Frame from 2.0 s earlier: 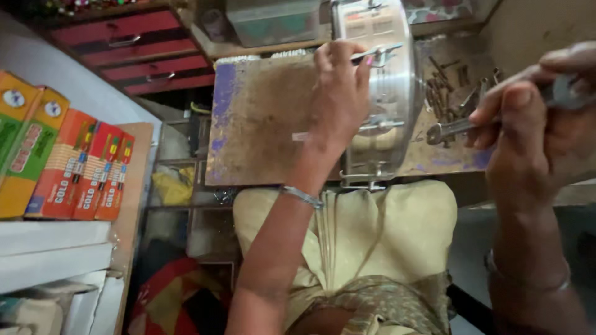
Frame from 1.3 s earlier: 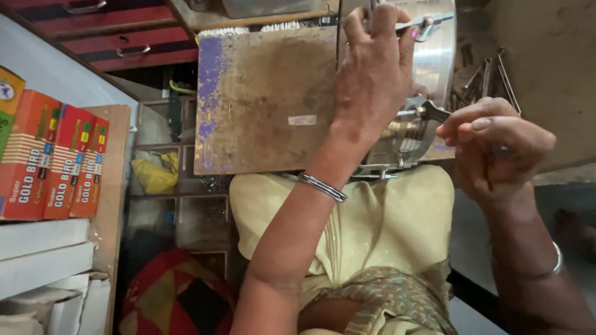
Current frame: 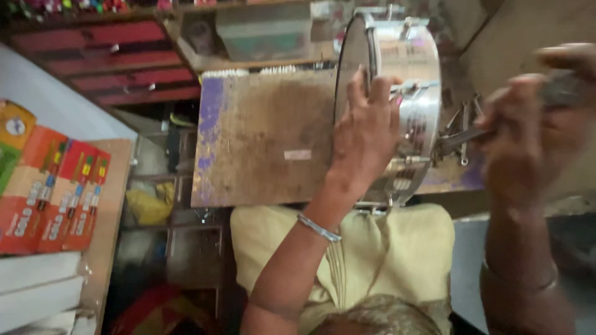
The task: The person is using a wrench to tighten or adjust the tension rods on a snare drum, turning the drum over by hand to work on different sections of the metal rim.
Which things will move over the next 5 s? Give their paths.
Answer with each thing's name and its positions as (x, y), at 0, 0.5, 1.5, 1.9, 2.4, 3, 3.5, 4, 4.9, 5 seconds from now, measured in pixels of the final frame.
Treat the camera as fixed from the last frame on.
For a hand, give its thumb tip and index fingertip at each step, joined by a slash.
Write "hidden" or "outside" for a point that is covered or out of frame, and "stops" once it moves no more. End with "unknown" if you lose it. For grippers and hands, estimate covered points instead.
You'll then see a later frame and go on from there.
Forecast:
chrome snare drum: (389, 110) (390, 114) (391, 138) (397, 143) (397, 139) (403, 133) (402, 131) (398, 133) (397, 140) (407, 138)
steel open-end wrench: (503, 121) (469, 167) (465, 131) (507, 161) (545, 156) (457, 162) (464, 149) (482, 116) (468, 135) (473, 134)
left hand: (397, 103)/(390, 81) (399, 97)/(391, 76) (405, 126)/(399, 100) (410, 129)/(404, 112) (407, 131)/(397, 118) (411, 138)/(402, 123) (412, 138)/(404, 120) (403, 144)/(405, 122) (378, 159)/(369, 142) (397, 132)/(374, 109)
right hand: (510, 83)/(524, 73) (471, 170)/(504, 152) (466, 111)/(475, 91) (516, 135)/(540, 105) (581, 148)/outside (451, 174)/(457, 183) (450, 162)/(483, 168) (489, 93)/(515, 71) (456, 130)/(476, 106) (457, 122)/(480, 98)

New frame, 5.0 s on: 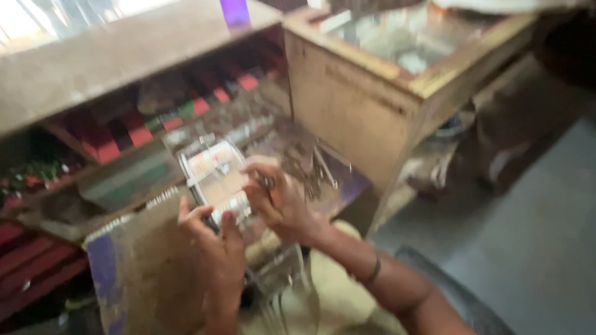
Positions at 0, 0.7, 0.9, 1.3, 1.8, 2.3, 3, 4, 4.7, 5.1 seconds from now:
chrome snare drum: (238, 209) (237, 219) (240, 217) (235, 223) (236, 219) (234, 218) (238, 219) (238, 234) (246, 220) (249, 223)
steel open-end wrench: (261, 191) (261, 209) (268, 218) (270, 209) (253, 189) (292, 220) (316, 239) (283, 186) (285, 199) (269, 175)
left hand: (227, 211)/(203, 204) (201, 198)/(187, 192) (211, 198)/(199, 189) (220, 209)/(199, 198) (215, 201)/(201, 189) (213, 199)/(199, 186) (231, 207)/(218, 193) (235, 227)/(219, 213) (256, 232)/(258, 203) (265, 230)/(267, 210)
right hand: (247, 189)/(248, 170) (259, 208)/(262, 191) (264, 223)/(266, 208) (263, 209)/(262, 187) (243, 179)/(241, 157) (293, 217)/(302, 204) (301, 238)/(298, 240) (288, 194)/(302, 164) (281, 203)/(281, 177) (251, 157)/(249, 144)

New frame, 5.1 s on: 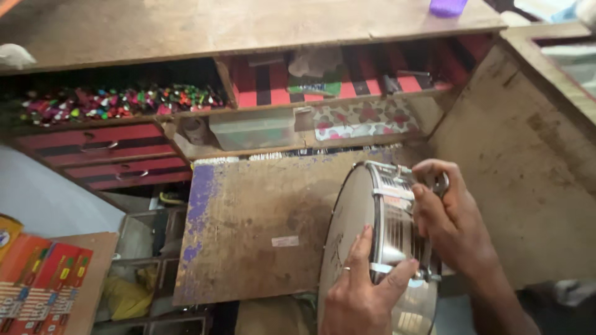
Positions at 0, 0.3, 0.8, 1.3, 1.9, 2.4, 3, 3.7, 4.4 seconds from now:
chrome snare drum: (382, 259) (376, 262) (370, 257) (377, 249) (381, 253) (376, 260) (375, 254) (377, 260) (380, 299)
steel open-end wrench: (432, 219) (451, 208) (453, 252) (455, 223) (441, 190) (481, 239) (447, 227) (435, 215) (490, 258)
left hand: (397, 277)/(413, 260) (375, 277)/(398, 253) (370, 254)/(384, 226) (401, 251)/(409, 226) (400, 252)/(415, 231) (372, 244)/(390, 215) (381, 248)/(402, 220) (383, 255)/(405, 223) (387, 258)/(380, 217)
right hand: (422, 187)/(425, 169) (447, 169)/(451, 151) (466, 244)/(490, 227) (464, 204)/(480, 185) (427, 153)/(430, 140) (517, 225)/(529, 195) (442, 215)/(470, 195) (428, 183)/(447, 167) (499, 228)/(497, 212)

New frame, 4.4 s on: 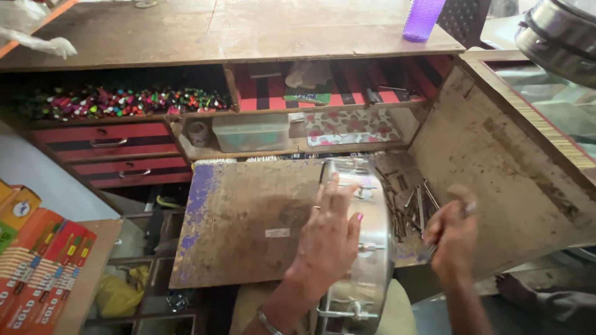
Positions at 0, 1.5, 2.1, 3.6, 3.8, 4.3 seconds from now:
chrome snare drum: (356, 247) (334, 230) (326, 222) (343, 196) (344, 198) (345, 193)
steel open-end wrench: (447, 229) hidden hidden (393, 254) (381, 264) (396, 261)
left hand: (361, 214)/(355, 182) (309, 248)/(302, 241) (306, 206)/(305, 202) (346, 179)/(338, 173) stops
right hand: (452, 202)/(451, 192) (360, 228)/(346, 231) (365, 226)/(359, 226) (396, 265)/(419, 259) (382, 279)/(400, 276) (399, 276)/(420, 271)

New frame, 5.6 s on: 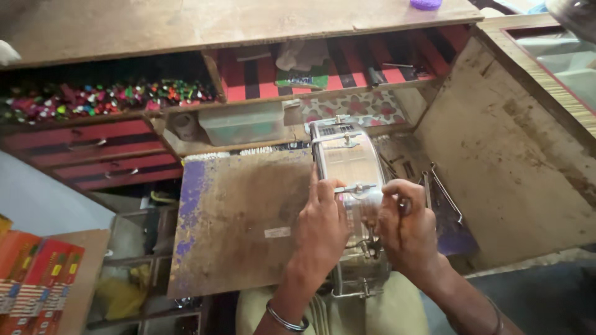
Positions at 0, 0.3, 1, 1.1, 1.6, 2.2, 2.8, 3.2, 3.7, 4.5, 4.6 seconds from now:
chrome snare drum: (352, 207) (354, 210) (355, 206) (356, 206) (355, 201) (360, 210) (360, 209) (368, 214) (367, 214) (372, 217) (373, 215)
steel open-end wrench: (391, 221) (395, 221) (404, 277) (405, 282) (415, 269) (453, 214) (414, 201) (447, 224) (430, 173) (434, 222) (437, 221)
left hand: (343, 197)/(336, 182) (341, 193)/(337, 180) (345, 196)/(340, 179) (345, 195)/(341, 179) (347, 195)/(342, 177) (352, 192)/(347, 174) (360, 204)/(352, 182) (368, 227)/(383, 203) (372, 229)/(391, 204) (371, 219)/(387, 195) (372, 221)/(388, 196)
right hand: (386, 203)/(393, 189) (397, 196)/(402, 186) (411, 299)/(439, 287) (413, 315)/(438, 305) (420, 296)/(433, 272) (446, 180)/(450, 173) (423, 198)/(443, 186) (478, 221)/(504, 211) (435, 137)/(445, 126) (394, 228)/(433, 210) (442, 228)/(466, 215)

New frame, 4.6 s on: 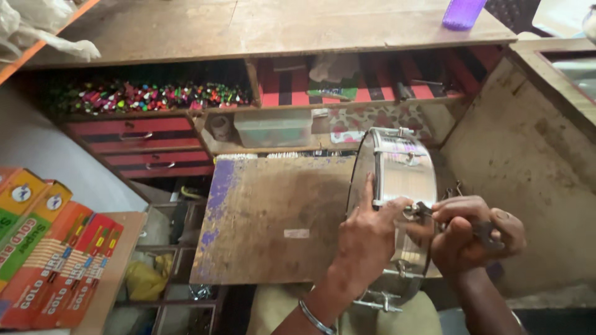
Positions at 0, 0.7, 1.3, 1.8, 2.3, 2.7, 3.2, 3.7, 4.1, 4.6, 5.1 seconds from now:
chrome snare drum: (391, 216) (407, 217) (404, 226) (400, 225) (387, 220) (389, 224) (388, 238) (387, 234) (390, 235) (391, 223) (396, 233)
steel open-end wrench: (454, 223) (485, 206) (545, 233) (456, 243) (451, 224) (440, 194) (427, 238) (523, 247) (460, 203) (462, 206) (447, 168)
left hand: (389, 221)/(407, 198) (414, 239)/(436, 218) (401, 241)/(425, 223) (390, 228)/(408, 208) (377, 224)/(401, 203) (378, 223)/(401, 200) (396, 189)/(395, 149) (387, 192)/(386, 178) (396, 209)/(387, 185) (398, 217)/(411, 189) (402, 212)/(411, 193)
right hand: (459, 230)/(485, 219) (488, 188)/(515, 173) (580, 206)/(595, 190) (432, 237)/(478, 245) (453, 217)/(481, 208) (439, 171)/(462, 152) (421, 215)/(442, 199) (540, 223)/(563, 216) (482, 188)/(504, 185) (471, 207)/(500, 204) (450, 135)/(460, 122)

